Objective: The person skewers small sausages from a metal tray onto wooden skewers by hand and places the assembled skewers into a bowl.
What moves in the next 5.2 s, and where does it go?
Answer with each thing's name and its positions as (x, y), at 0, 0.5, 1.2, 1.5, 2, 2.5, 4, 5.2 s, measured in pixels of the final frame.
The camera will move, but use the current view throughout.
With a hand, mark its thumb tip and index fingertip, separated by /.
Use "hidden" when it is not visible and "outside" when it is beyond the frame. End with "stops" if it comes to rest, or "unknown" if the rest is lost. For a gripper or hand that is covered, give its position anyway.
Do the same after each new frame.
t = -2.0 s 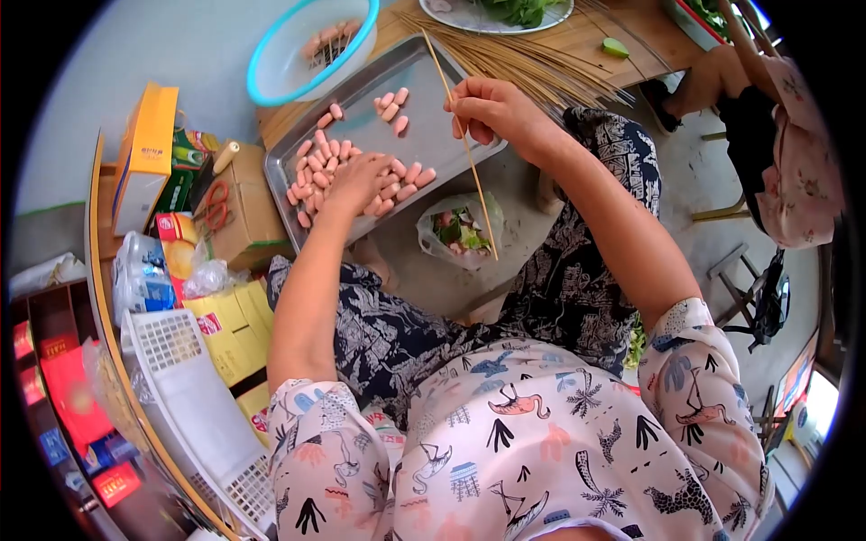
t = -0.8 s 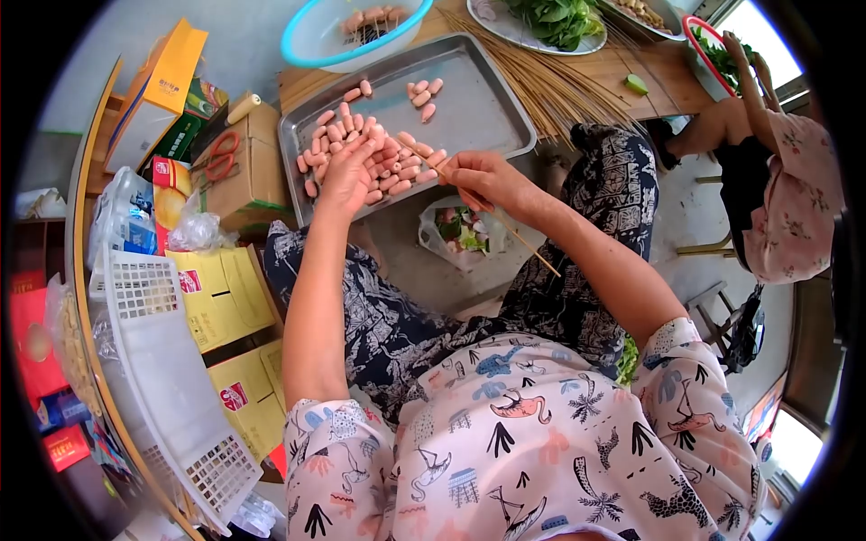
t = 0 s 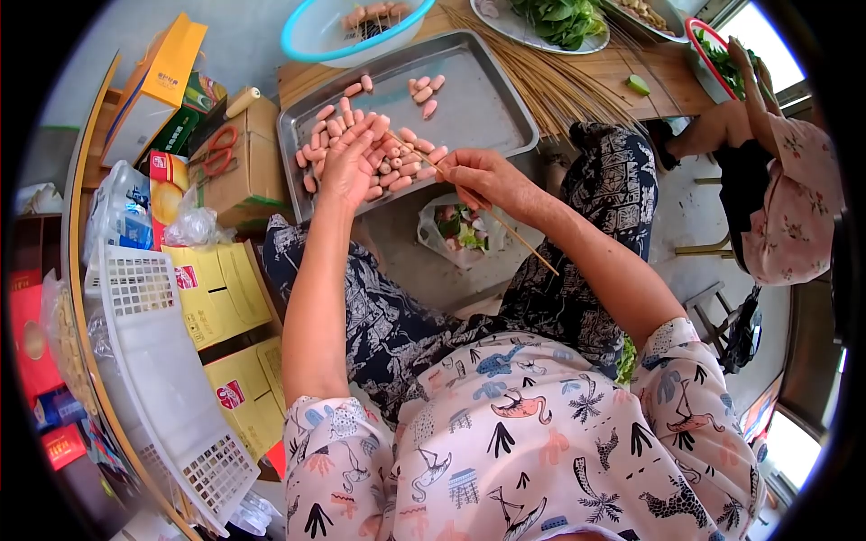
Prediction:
thin wooden skewer: (474, 197) (472, 198) (471, 199) (471, 199) (471, 200) (467, 200) (469, 192) (477, 179)
small pink sausage: (380, 126) (381, 125) (382, 124) (383, 124) (385, 125) (388, 126) (392, 131) (435, 138)
left hand: (371, 132)/(375, 116) (374, 131)/(375, 119) (373, 130)/(373, 119) (374, 130)/(375, 118) (372, 129)/(370, 118) (374, 131)/(371, 119) (379, 133)/(376, 119) (389, 174)/(382, 171)

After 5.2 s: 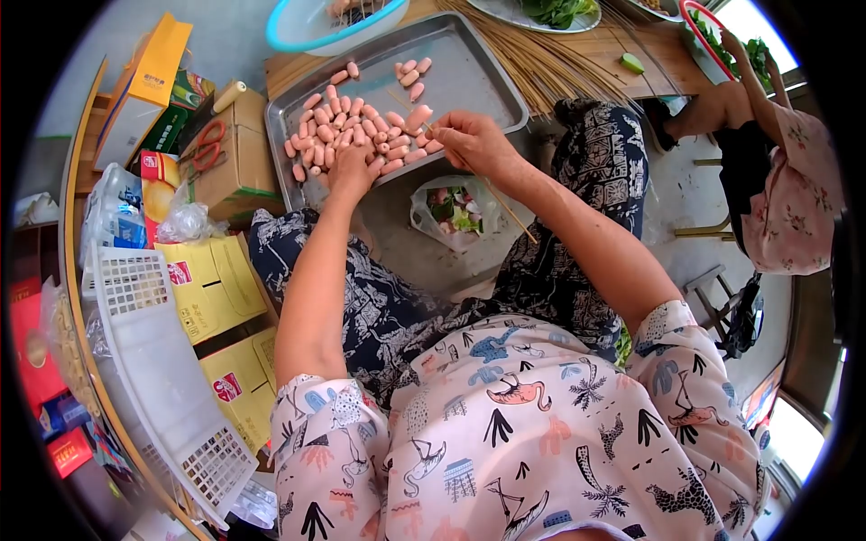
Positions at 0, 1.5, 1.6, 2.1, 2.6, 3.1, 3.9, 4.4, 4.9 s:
thin wooden skewer: (463, 160) (451, 178) (451, 178) (451, 177) (448, 177) (445, 173) (454, 170) (453, 173) (445, 180)
small pink sausage: (418, 119) (400, 144) (400, 144) (400, 144) (398, 144) (399, 137) (408, 131) (404, 138) (394, 151)
small pink sausage: hidden (355, 118) (355, 118) (361, 115) (366, 116) (387, 124) (394, 122) (391, 129) (380, 144)
left hand: (377, 159)/(369, 156) (354, 118)/(359, 106) (354, 118)/(358, 106) (352, 120)/(355, 107) (357, 118)/(358, 106) (379, 124)/(374, 111) (364, 181)/(362, 176) (361, 148)/(362, 145) (340, 128)/(348, 122)
right hand: (433, 129)/(432, 141) (420, 155)/(420, 164) (420, 154)/(421, 164) (420, 153)/(420, 164) (419, 154)/(418, 162) (418, 150)/(416, 158) (424, 142)/(424, 151) (422, 150)/(423, 158) (414, 161)/(418, 171)

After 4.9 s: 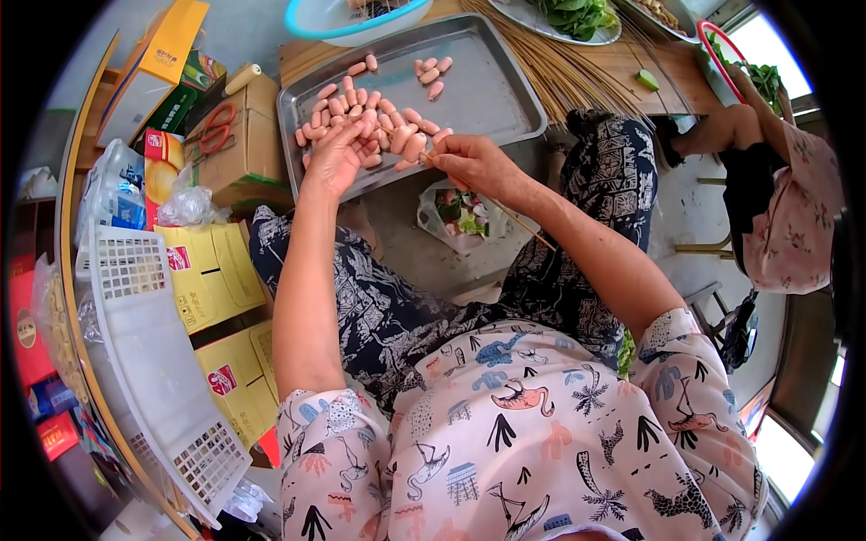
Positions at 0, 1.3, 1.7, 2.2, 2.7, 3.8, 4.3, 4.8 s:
small pink sausage: (414, 147) (414, 147) (412, 147) (409, 148) (409, 146) (416, 142) (428, 134) (429, 142)
small pink sausage: (401, 139) (401, 139) (399, 139) (395, 138) (395, 137) (404, 132) (416, 124) (415, 133)
small pink sausage: (367, 123) (368, 119) (369, 116) (370, 113) (376, 116) (396, 122) (406, 116) (405, 126)
left hand: (358, 120)/(366, 115) (362, 118)/(366, 113) (358, 116)/(362, 109) (361, 116)/(361, 108) (368, 116)/(368, 110) (389, 119)/(390, 110) (376, 161)/(372, 152) (363, 124)/(370, 118)
right hand: (435, 159)/(437, 170) (434, 158)/(436, 169) (433, 159)/(434, 169) (430, 160)/(431, 171) (430, 160)/(431, 171) (431, 148)/(426, 157) (441, 140)/(435, 152) (442, 150)/(439, 159)

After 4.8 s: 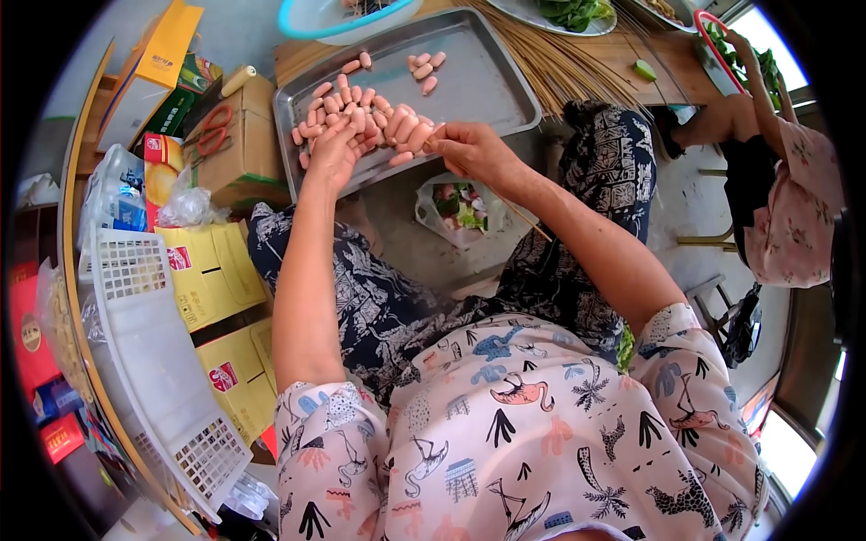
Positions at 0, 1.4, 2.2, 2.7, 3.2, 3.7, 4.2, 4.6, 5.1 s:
thin wooden skewer: (468, 172) (462, 172) (460, 173) (457, 170) (456, 168) (445, 169) (447, 131) (464, 113) (460, 102)
small pink sausage: (419, 137) (410, 142) (409, 142) (407, 141) (407, 139) (401, 134) (442, 73) (481, 51) (493, 31)
small pink sausage: (406, 128) (397, 134) (397, 134) (395, 132) (395, 131) (390, 125) (437, 59) (479, 37) (492, 17)
small pink sausage: (395, 122) (386, 128) (386, 126) (383, 125) (384, 121) (380, 116) (433, 45) (478, 24) (493, 4)
small pink sausage: (357, 120) (363, 112) (362, 109) (364, 109) (374, 112) (371, 108) (430, 33) (478, 12) outside
left hand: (356, 121)/(364, 115) (354, 116)/(365, 105) (354, 110)/(360, 100) (358, 108)/(365, 99) (367, 108)/(376, 102) (364, 107)/(374, 95) (445, 171)/(451, 169) (507, 193)/(508, 183) (498, 183)/(498, 174)
right hand: (433, 144)/(430, 154) (426, 149)/(424, 160) (425, 149)/(423, 159) (424, 149)/(420, 158) (423, 146)/(419, 154) (421, 155)/(424, 163) (446, 98)/(444, 109) (477, 76)/(471, 85) (492, 71)/(480, 70)

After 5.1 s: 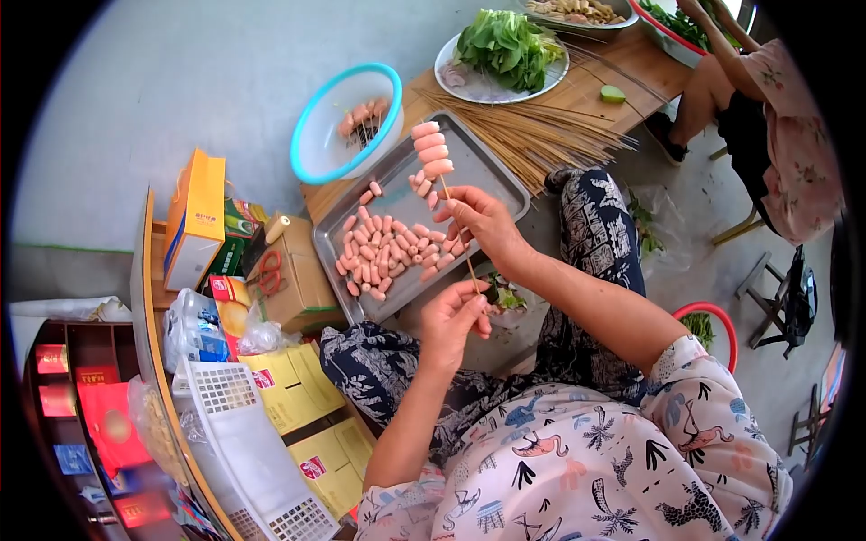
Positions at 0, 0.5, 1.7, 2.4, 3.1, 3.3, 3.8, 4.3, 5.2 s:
thin wooden skewer: (453, 216) (350, 150) (357, 140) (357, 140) (357, 140) (357, 140) (357, 140) hidden hidden
small pink sausage: (438, 168) (352, 104) hidden hidden hidden hidden hidden hidden hidden
small pink sausage: (433, 154) (351, 98) hidden hidden hidden hidden hidden hidden hidden
small pink sausage: (429, 142) (350, 92) hidden hidden hidden hidden hidden hidden hidden
small pink sausage: (425, 130) (351, 86) hidden hidden hidden hidden hidden hidden hidden
thin wooden skewer: hidden hidden hidden hidden (544, 206) (513, 276) (433, 313) (454, 241) (448, 274)
left hand: (481, 297)/(483, 286) (359, 167)/(366, 163) (363, 270)/(366, 263) (386, 275)/(383, 264) (384, 269)/(385, 258) (383, 260)/(391, 251) (368, 263)/(376, 258) (405, 274)/(404, 262) (360, 249)/(358, 242)
right hand: (450, 205)/(444, 204) (463, 225)/(450, 224) (514, 182)/(509, 188) (553, 154)/(553, 150) (525, 191)/(528, 196) (503, 265)/(503, 269) (434, 315)/(441, 318) (435, 232)/(432, 241) (437, 270)/(433, 277)

